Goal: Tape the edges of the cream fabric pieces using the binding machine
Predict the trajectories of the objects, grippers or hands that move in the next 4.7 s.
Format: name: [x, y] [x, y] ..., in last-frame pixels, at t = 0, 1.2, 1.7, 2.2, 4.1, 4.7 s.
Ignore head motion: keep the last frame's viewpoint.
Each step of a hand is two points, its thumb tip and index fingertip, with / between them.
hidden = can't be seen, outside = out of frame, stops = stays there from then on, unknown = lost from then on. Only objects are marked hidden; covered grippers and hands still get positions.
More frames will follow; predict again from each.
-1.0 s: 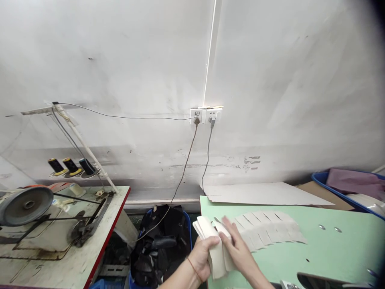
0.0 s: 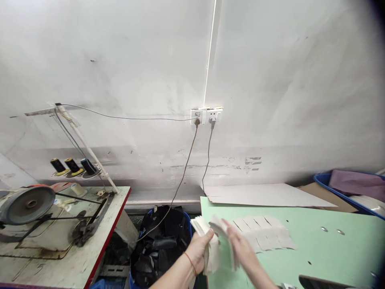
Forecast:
stack of taped cream fabric pieces: [208, 242] [212, 247] [215, 246] [220, 253] [219, 243] outside
left hand: [215, 231]/[215, 231] [213, 233]/[217, 233] [219, 249]/[219, 234] [224, 253]/[225, 234] [223, 242]/[228, 231] outside
right hand: [226, 228]/[221, 221] [219, 232]/[216, 222] [228, 225]/[222, 221] [226, 229]/[221, 225] [240, 235]/[239, 223] outside

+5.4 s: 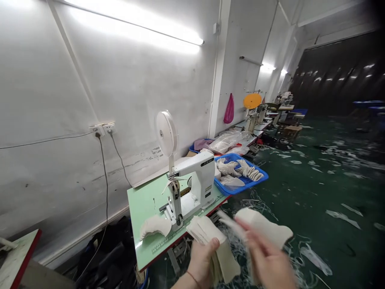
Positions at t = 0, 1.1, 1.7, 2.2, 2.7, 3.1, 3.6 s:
stack of taped cream fabric pieces: [214, 245] [223, 206] [248, 206] [232, 202] [202, 236] [194, 221] [218, 199]
thin white tie string: hidden hidden hidden hidden hidden [195, 200] [224, 190]
left hand: [215, 240]/[211, 223] [227, 201]/[227, 196] [247, 198]/[247, 193] [235, 194]/[234, 199] [196, 239]/[196, 233] [182, 229]/[187, 219] [206, 195]/[214, 193]
right hand: [240, 235]/[234, 223] [255, 202]/[256, 197] [268, 197]/[267, 203] [235, 211]/[234, 197] [188, 206]/[188, 204] [193, 198]/[195, 204] [225, 184]/[227, 188]

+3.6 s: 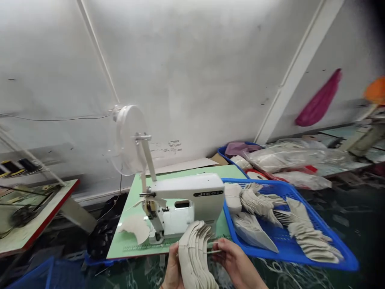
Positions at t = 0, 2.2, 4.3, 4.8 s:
stack of taped cream fabric pieces: [196, 257] outside hidden hidden
thin white tie string: [212, 250] [284, 281] hidden hidden
left hand: [180, 240]/[197, 241] outside [135, 218]/[128, 216] [134, 221]/[132, 217]
right hand: [218, 241]/[219, 249] outside/[272, 274] [153, 248]/[156, 236] [142, 231]/[143, 218]

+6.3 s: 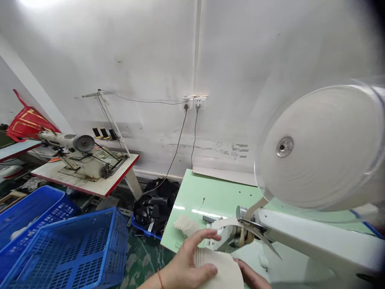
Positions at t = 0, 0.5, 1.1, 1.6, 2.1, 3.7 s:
bunch of curved cream fabric pieces: [218, 271] [236, 256] [226, 240] [228, 278] [231, 255] [231, 244]
left hand: [214, 273]/[216, 234] [225, 239]/[213, 238] [229, 221]/[219, 222] [227, 282]/[221, 256] [230, 242]/[222, 243] [229, 228]/[217, 229]

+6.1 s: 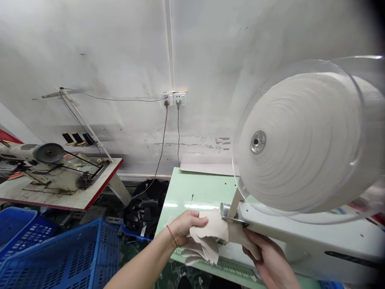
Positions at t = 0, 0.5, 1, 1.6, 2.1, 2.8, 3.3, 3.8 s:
bunch of curved cream fabric pieces: [212, 238] [212, 280] [218, 247] [214, 234] [205, 282] [221, 238] [199, 275] [227, 245]
left hand: [210, 221]/[209, 226] [212, 286]/[210, 248] [215, 235]/[211, 238] [209, 220]/[207, 225] [215, 282]/[209, 267] [214, 223]/[201, 225] [212, 260]/[207, 253] [217, 230]/[209, 230]

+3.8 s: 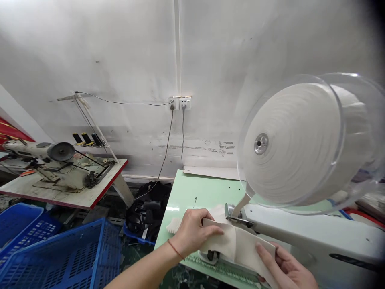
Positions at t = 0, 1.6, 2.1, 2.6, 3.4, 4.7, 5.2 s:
bunch of curved cream fabric pieces: [232, 243] [216, 217] stops
bunch of curved cream fabric pieces: [174, 226] [182, 234] [184, 234] [185, 237] [180, 274] [200, 274] [215, 262]
left hand: [221, 228]/[214, 228] [180, 242]/[174, 224] [179, 244]/[181, 236] [181, 252]/[183, 247] [177, 269]/[172, 253] [199, 279]/[203, 227] [213, 249]/[202, 247]

